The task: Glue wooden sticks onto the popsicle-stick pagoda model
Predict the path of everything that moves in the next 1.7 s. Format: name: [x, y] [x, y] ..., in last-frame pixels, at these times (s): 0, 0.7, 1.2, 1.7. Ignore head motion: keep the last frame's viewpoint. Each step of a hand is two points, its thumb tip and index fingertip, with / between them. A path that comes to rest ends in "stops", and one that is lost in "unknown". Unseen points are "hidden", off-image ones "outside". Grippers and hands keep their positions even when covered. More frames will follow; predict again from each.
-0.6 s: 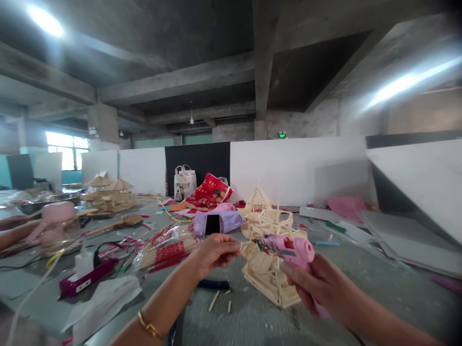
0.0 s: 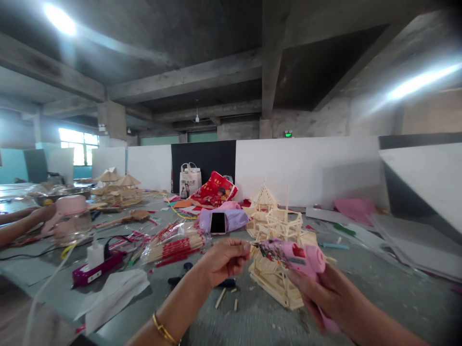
pink hot glue gun: [302, 259] [302, 263] [302, 262] [312, 258]
right hand: [286, 272]/[305, 304] [286, 277]/[302, 307] [285, 275]/[311, 317] [296, 270]/[316, 296]

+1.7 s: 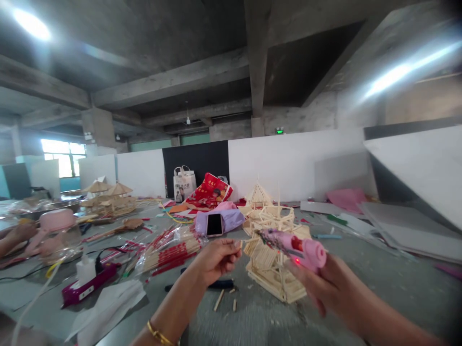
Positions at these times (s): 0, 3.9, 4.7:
pink hot glue gun: [302, 252] hidden [399, 295]

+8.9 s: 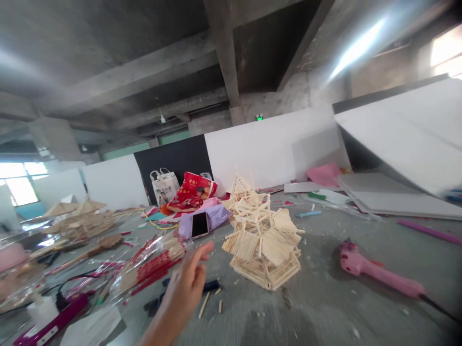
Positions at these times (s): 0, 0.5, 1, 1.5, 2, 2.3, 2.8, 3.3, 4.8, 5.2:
thin wooden stick: [204, 305] [204, 305] [204, 305] [204, 305] [204, 305] [204, 305] [204, 305] [203, 308] [271, 262] [271, 258]
left hand: [203, 267]/[208, 250] [213, 257]/[216, 237] [207, 246]/[206, 244] [229, 238]/[232, 241] [236, 247]/[239, 252] [231, 267]/[235, 259] [200, 260]/[198, 263] [200, 298]/[194, 313] [272, 270]/[274, 289] [272, 267]/[274, 286]

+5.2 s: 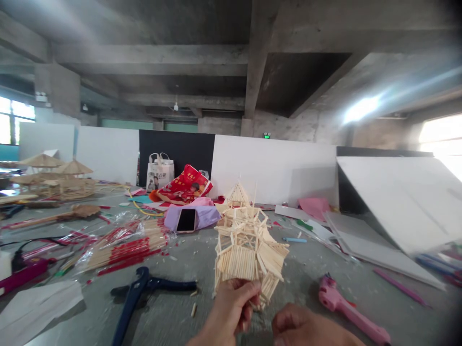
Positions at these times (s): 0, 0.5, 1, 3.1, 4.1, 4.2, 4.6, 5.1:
left hand: [259, 280]/[257, 300] [261, 283]/[258, 290] [257, 288]/[261, 287] unknown

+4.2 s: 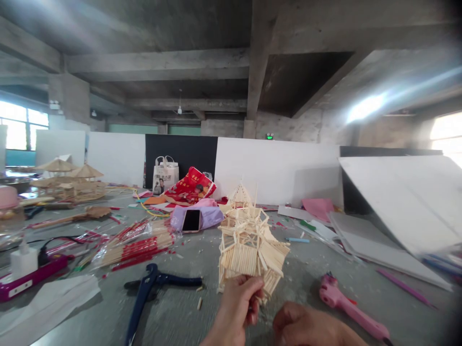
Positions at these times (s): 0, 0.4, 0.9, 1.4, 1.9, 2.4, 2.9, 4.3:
thin wooden stick: [260, 268] [258, 266] [258, 265] [258, 266] [258, 267] [258, 266] [258, 266] [261, 298]
left hand: [262, 277]/[260, 291] [260, 276]/[259, 284] [254, 273]/[261, 276] [261, 277]/[263, 279] [262, 278]/[263, 280] [260, 279]/[263, 279] [258, 276]/[263, 276] [256, 308]/[259, 318]
right hand: outside outside outside/[275, 340] outside/[276, 340] outside/[278, 345] outside outside/[277, 342] outside

